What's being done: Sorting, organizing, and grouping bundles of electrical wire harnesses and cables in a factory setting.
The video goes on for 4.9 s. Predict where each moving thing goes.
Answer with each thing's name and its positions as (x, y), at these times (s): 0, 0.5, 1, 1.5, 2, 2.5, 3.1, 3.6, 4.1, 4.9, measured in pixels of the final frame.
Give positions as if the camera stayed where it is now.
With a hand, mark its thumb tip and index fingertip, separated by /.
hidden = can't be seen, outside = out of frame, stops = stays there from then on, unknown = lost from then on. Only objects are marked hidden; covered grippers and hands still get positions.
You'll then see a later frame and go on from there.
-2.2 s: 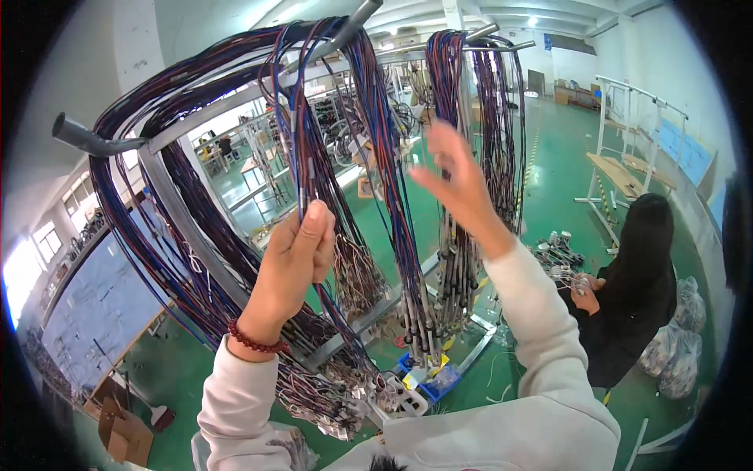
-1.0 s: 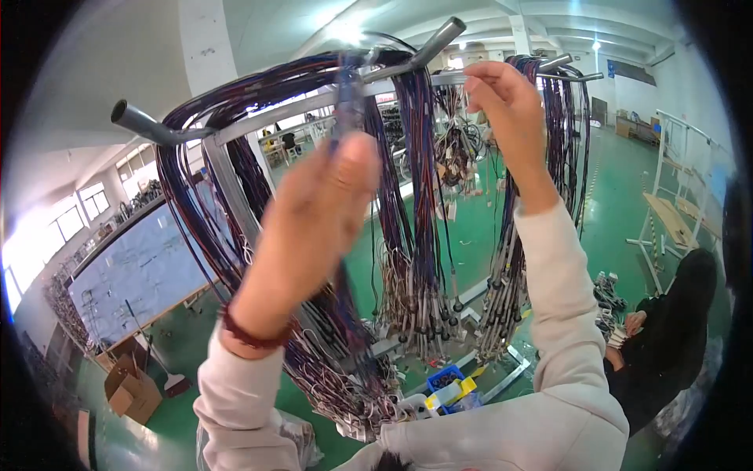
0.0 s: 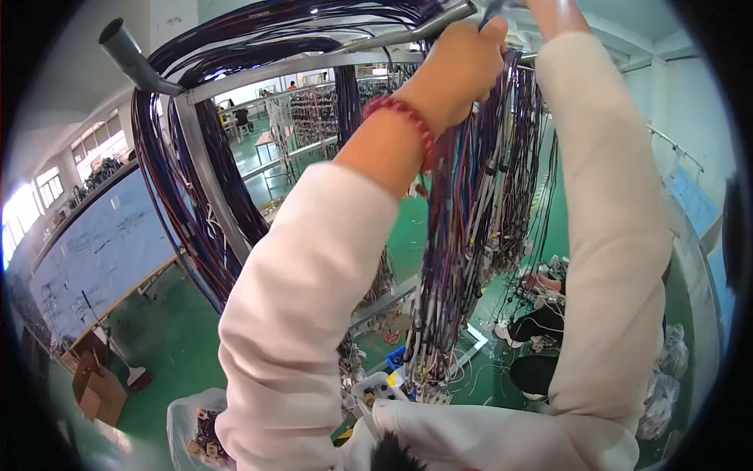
multicolored wire harness bundle: (492, 14) (517, 129) (421, 32) (393, 106) (378, 153) (354, 324) (425, 342) (412, 399) (409, 404) (372, 372)
left hand: (501, 28)/(501, 56) (538, 216)/(514, 233) (419, 55)/(404, 119) (364, 192)/(364, 228) (362, 211)/(369, 251) (355, 213)/(354, 252) (325, 388)/(339, 381) (364, 424)/(371, 422) (337, 451)/(336, 452) outside
right hand: outside (493, 48)/(487, 42) (517, 9)/(512, 13) (469, 7)/(450, 17) (432, 191)/(421, 187) (370, 289)/(316, 277) (381, 382)/(391, 400) (376, 410)/(389, 435) (384, 410)/(396, 435) (362, 393)/(354, 368)

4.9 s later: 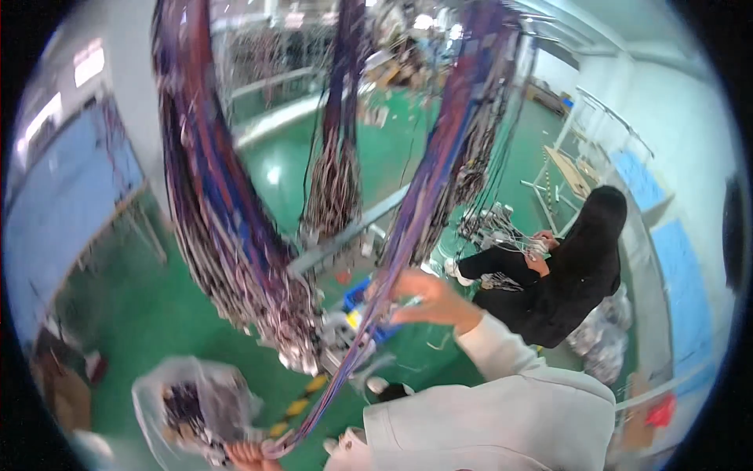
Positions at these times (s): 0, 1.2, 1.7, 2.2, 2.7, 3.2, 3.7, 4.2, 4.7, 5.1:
multicolored wire harness bundle: (382, 294) (421, 121) (481, 246) (424, 440) (369, 446) (369, 369) (386, 356) (392, 339) (354, 440) (350, 443)
left hand: (222, 455)/(240, 456) outside outside unknown
right hand: (398, 312)/(383, 284) outside (561, 121)/(556, 120) (619, 266)/(616, 294) (413, 395)/(396, 418) (371, 398)/(350, 415) (423, 253)/(417, 264) (487, 225)/(480, 248) (486, 297)/(479, 327) (447, 303)/(436, 320)

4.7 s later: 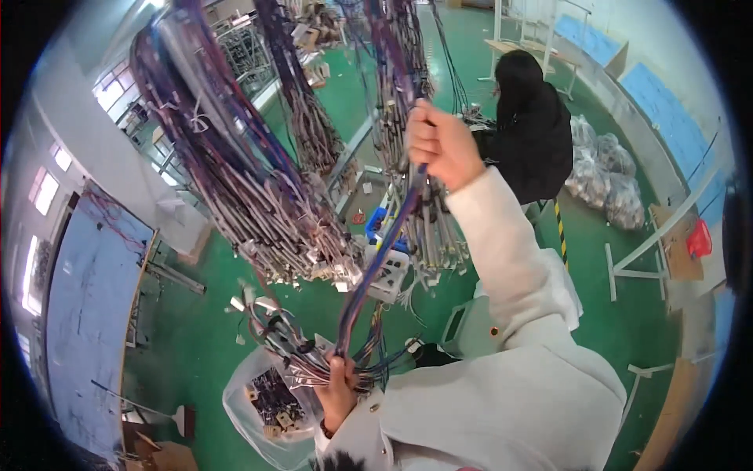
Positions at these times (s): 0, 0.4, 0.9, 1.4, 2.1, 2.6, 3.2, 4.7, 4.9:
multicolored wire harness bundle: (388, 241) (393, 263) (389, 222) (397, 191) (372, 237) (386, 222) (396, 251) (416, 277) (382, 308)
left hand: (337, 357)/(339, 348) (355, 366)/(360, 355) (363, 328)/(364, 320) (337, 298)/(336, 301) (333, 347)/(328, 351) (332, 344)/(332, 348) (357, 367)/(358, 374) (331, 376)/(329, 374) (333, 380)/(333, 380)
right hand: (418, 105)/(423, 121) (408, 133)/(406, 144) (392, 107)/(385, 116) (421, 87)/(415, 103) (404, 138)/(392, 141) (433, 116)/(416, 121) (428, 120)/(416, 124) (557, 184)/(547, 177) (475, 177)/(456, 176)

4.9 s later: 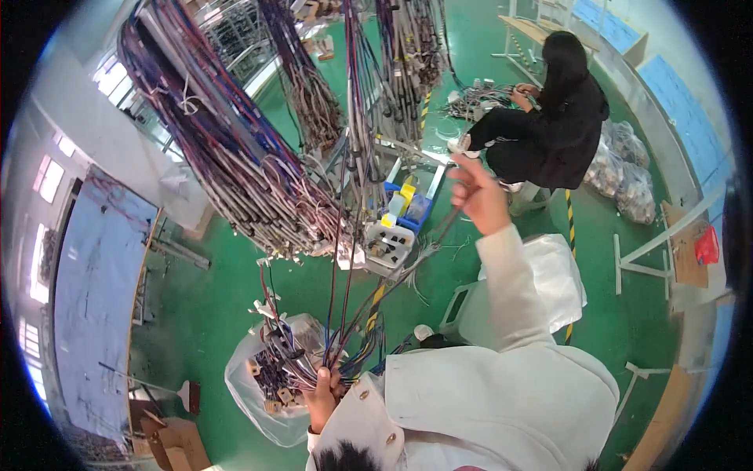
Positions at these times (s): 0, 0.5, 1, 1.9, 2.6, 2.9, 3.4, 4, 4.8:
multicolored wire harness bundle: (371, 300) (352, 299) (386, 276) (349, 388) (336, 430) (326, 417) (324, 407) (247, 361) (348, 394)
left hand: (322, 370)/(323, 369) (326, 385)/(328, 379) (315, 378)/(316, 381) (314, 441)/(318, 434) (294, 444)/(300, 437) (312, 411)/(316, 411) (224, 378)/(243, 378) (73, 363)/(76, 369) outside
right hand: (475, 162)/(455, 158) (373, 143)/(369, 158) (440, 128)/(421, 133) (385, 261)/(383, 270) (406, 343)/(409, 346) (345, 401)/(319, 381) (376, 318)/(374, 312) (399, 329)/(399, 319) (437, 238)/(448, 240)

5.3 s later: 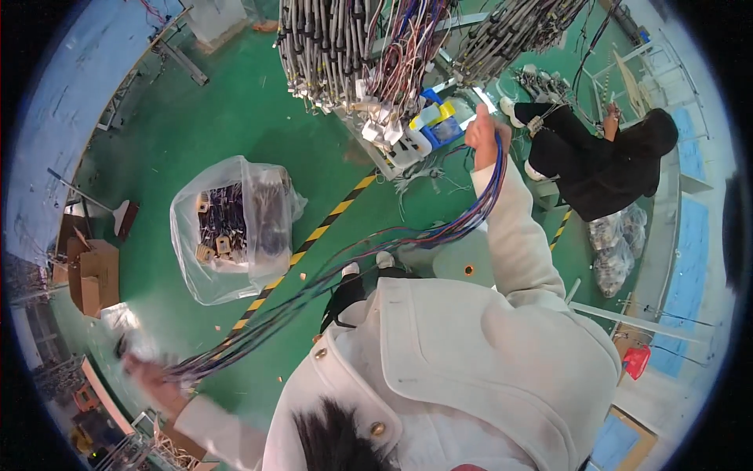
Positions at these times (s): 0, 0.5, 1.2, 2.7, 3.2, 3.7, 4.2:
multicolored wire harness bundle: (353, 261) (390, 264) (300, 258) (351, 296) (389, 266) (418, 279) (384, 253)
left hand: (135, 367)/(127, 351) (352, 223)/(366, 224) (294, 264)/(297, 255) (244, 294)/(250, 289) (354, 223)/(364, 222) (393, 241)/(400, 240) (356, 209)/(372, 195)
right hand: (483, 107)/(483, 136) (370, 221)/(379, 226) (310, 301)/(313, 291) (383, 196)/(395, 206) (399, 270)/(404, 270) (426, 299)/(432, 291) (399, 311)/(405, 283)

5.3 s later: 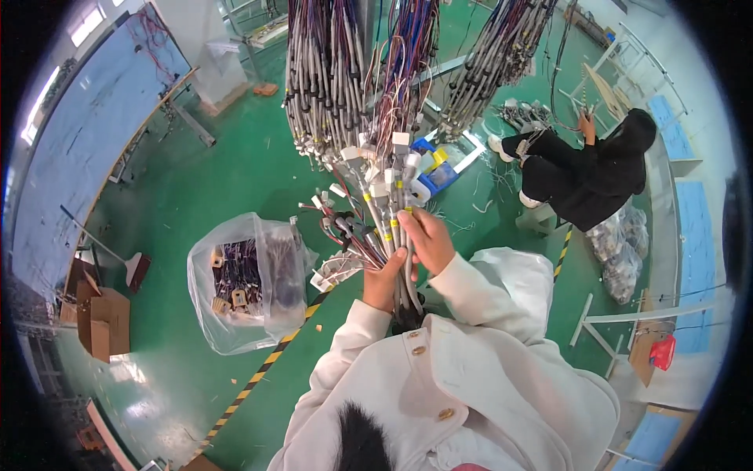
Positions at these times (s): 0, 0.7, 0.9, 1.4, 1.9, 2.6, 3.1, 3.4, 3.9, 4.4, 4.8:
multicolored wire harness bundle: (388, 241) (384, 239) (379, 237) (369, 236) (371, 242) (369, 244) (368, 243) (370, 236) (371, 237) (379, 237) (379, 237)
left hand: (401, 250)/(401, 243) (401, 251)/(396, 235) (390, 245)/(386, 233) (389, 239)/(387, 232) (395, 250)/(386, 235) (385, 249)/(383, 240) (370, 242)/(376, 236) (376, 247)/(377, 245) (361, 247)/(369, 247) (390, 253)/(386, 245) (401, 257)/(395, 247)
right hand: (407, 219)/(401, 221) (406, 192)/(396, 203) (418, 191)/(405, 200) (383, 236)/(393, 224) (388, 235)/(393, 243) (381, 240)/(386, 254) (384, 232)/(381, 243) (392, 214)/(393, 229) (392, 218)/(391, 231) (390, 212)/(389, 223) (392, 214)/(395, 222)

